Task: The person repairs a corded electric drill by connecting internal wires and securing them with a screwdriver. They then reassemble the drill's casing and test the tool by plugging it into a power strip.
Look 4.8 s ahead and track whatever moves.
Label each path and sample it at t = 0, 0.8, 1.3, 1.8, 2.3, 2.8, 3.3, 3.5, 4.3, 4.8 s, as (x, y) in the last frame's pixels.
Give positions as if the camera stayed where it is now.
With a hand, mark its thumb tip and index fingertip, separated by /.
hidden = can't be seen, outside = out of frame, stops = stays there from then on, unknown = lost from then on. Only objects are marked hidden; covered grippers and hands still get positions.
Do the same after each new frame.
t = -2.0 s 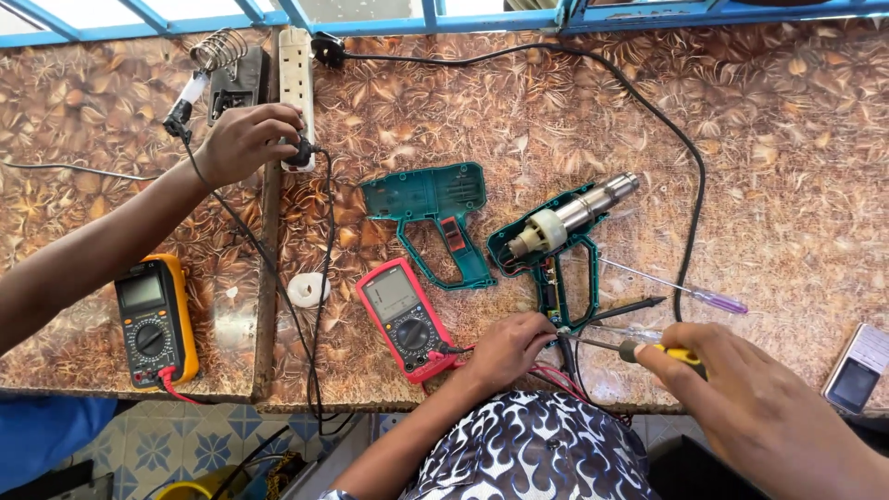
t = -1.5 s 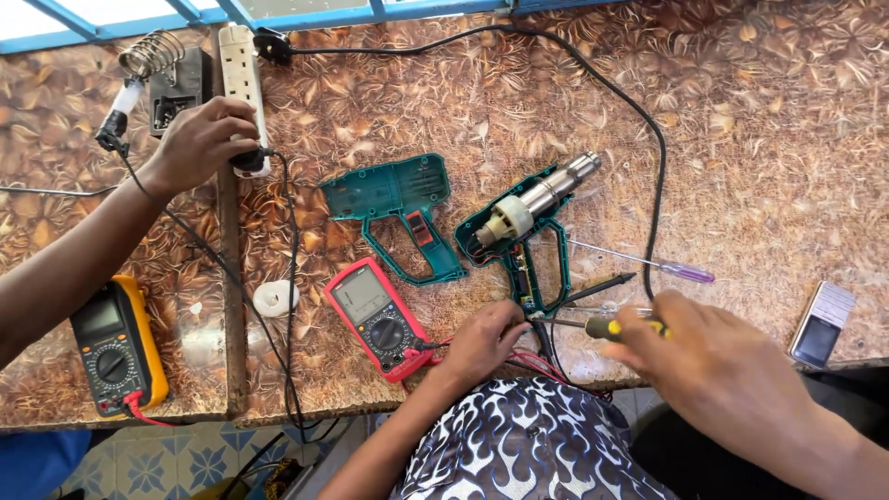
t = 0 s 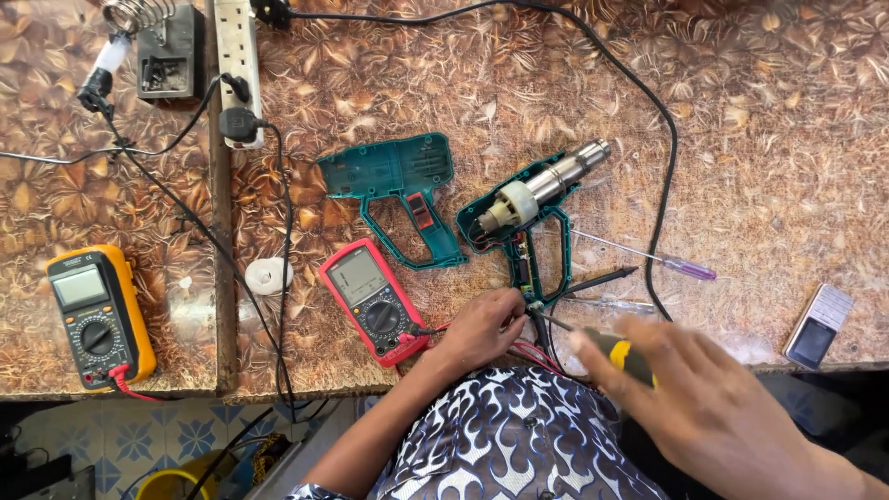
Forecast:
yellow and black screwdriver: (600, 343) hidden hidden (632, 308) (589, 327) (586, 327) (612, 320) (653, 329) (593, 379) (598, 349)

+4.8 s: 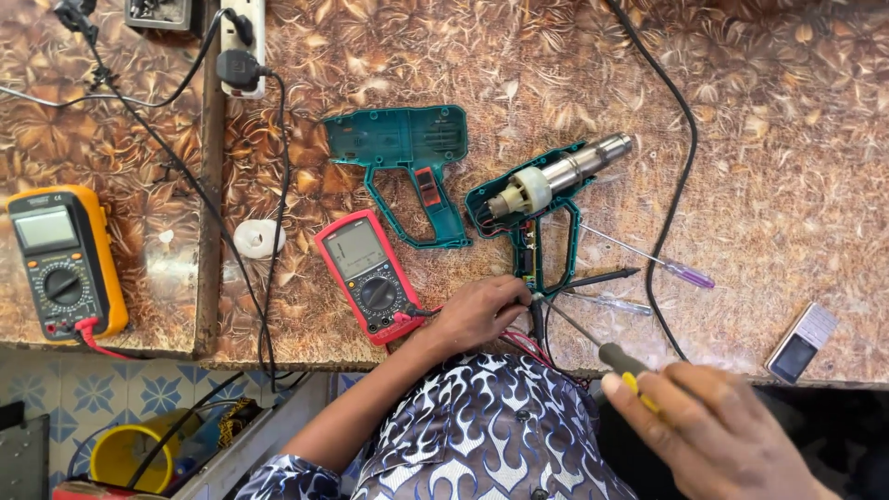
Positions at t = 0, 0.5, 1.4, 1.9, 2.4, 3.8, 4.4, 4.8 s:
yellow and black screwdriver: (611, 356) (613, 351) (632, 324) (639, 316) (624, 323) stops
right hand: (648, 429)/(616, 388) (683, 411)/(619, 367) (653, 347)/(675, 317) (667, 343)/(673, 284) (642, 353)/(633, 318) (630, 406)/(629, 329) (640, 349)/(658, 313) (634, 353)/(654, 333)

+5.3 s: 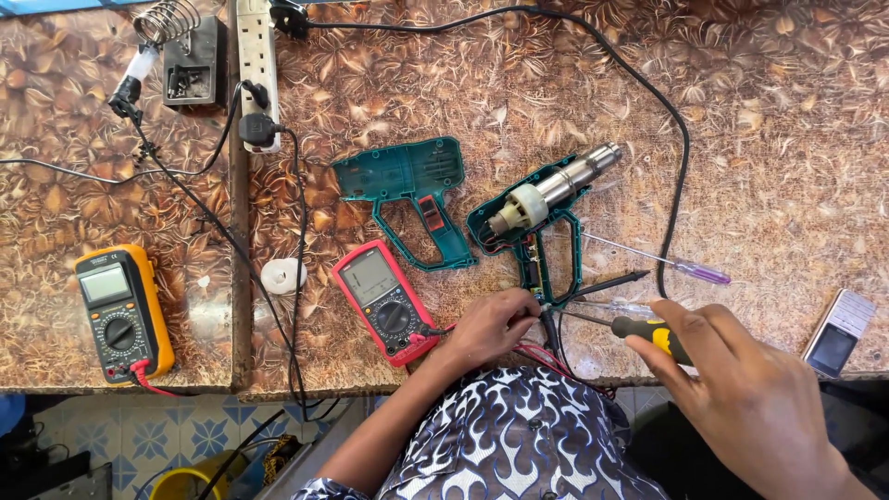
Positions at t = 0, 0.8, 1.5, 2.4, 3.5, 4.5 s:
yellow and black screwdriver: (625, 328) (646, 319) (693, 248) (651, 234) stops
red trigger switch: (431, 212) (431, 212) (431, 216) (468, 244) (518, 285) (525, 275)
left hand: (533, 320)/(535, 317) (534, 320)/(536, 319) (426, 231)/(419, 217) (466, 248)/(461, 240) (514, 283)/(514, 276) (524, 283)/(522, 276)
right hand: (632, 350)/(660, 306) (669, 329)/(705, 299) (698, 274)/(730, 280) (649, 269)/(660, 250) (561, 297)/(558, 292) (529, 294)/(534, 294)

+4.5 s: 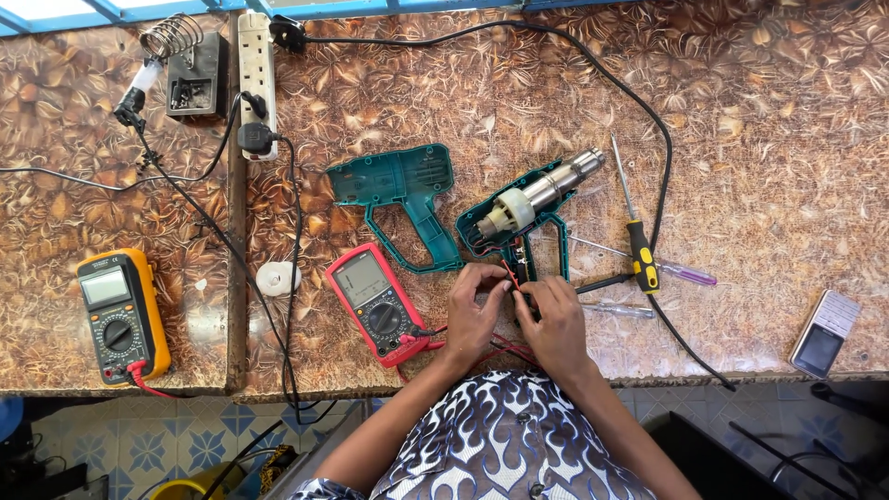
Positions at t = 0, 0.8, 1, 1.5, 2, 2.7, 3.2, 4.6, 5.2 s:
right hand: (514, 293)/(518, 293) (513, 314)/(510, 269) (519, 319)/(513, 268) (527, 332)/(512, 271) (529, 328)/(513, 280) (543, 298)/(552, 266) (551, 299)/(556, 281) (513, 297)/(521, 298) (515, 290)/(522, 291)

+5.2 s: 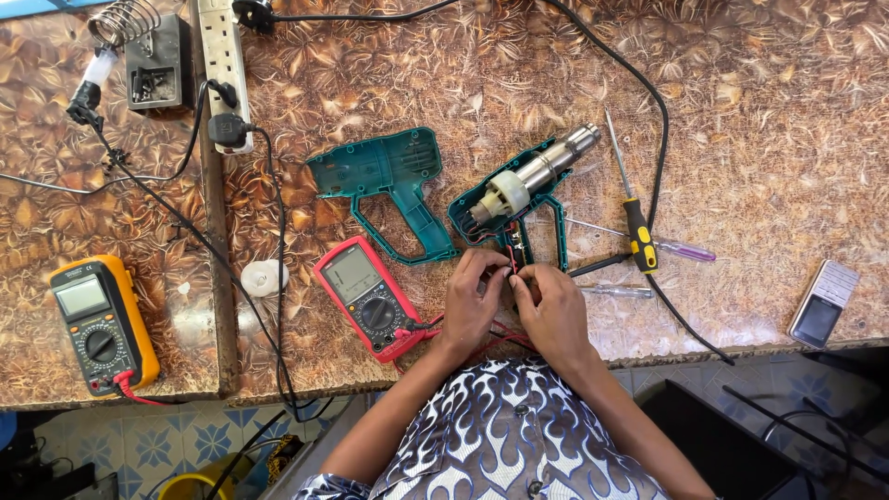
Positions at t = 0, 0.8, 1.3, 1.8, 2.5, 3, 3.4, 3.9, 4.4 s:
right hand: (510, 279)/(517, 280) (513, 275)/(517, 281) (511, 279)/(512, 280) (535, 278)/(534, 269) (516, 283)/(518, 274) (519, 282)/(521, 269) (515, 285)/(505, 260) (538, 264)/(530, 241) (535, 261)/(528, 231)

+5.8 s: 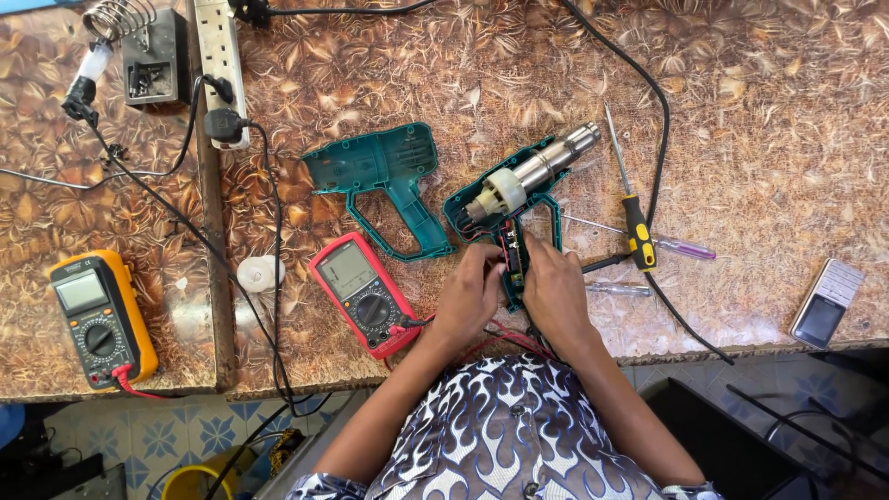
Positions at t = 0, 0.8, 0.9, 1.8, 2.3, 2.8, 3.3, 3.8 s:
teal casing half: (381, 171) (381, 171) (381, 171) (377, 170) (343, 143) (380, 128) (439, 158) (535, 197)
black multimeter probe: (604, 262) (604, 262) (604, 262) (604, 262) (604, 262) (604, 262) (605, 295) (619, 300)
left hand: (501, 267)/(501, 256) (517, 316)/(502, 262) (516, 316)/(502, 262) (438, 265)/(424, 243) (406, 230)/(393, 218) (415, 298)/(406, 265) (439, 301)/(433, 272) (506, 329)/(507, 305)
right hand: (535, 263)/(520, 234) (533, 263)/(520, 232) (533, 263)/(519, 232) (549, 272)/(538, 251) (557, 269)/(542, 252) (539, 279)/(555, 265) (570, 303)/(574, 293) (538, 297)/(532, 237)

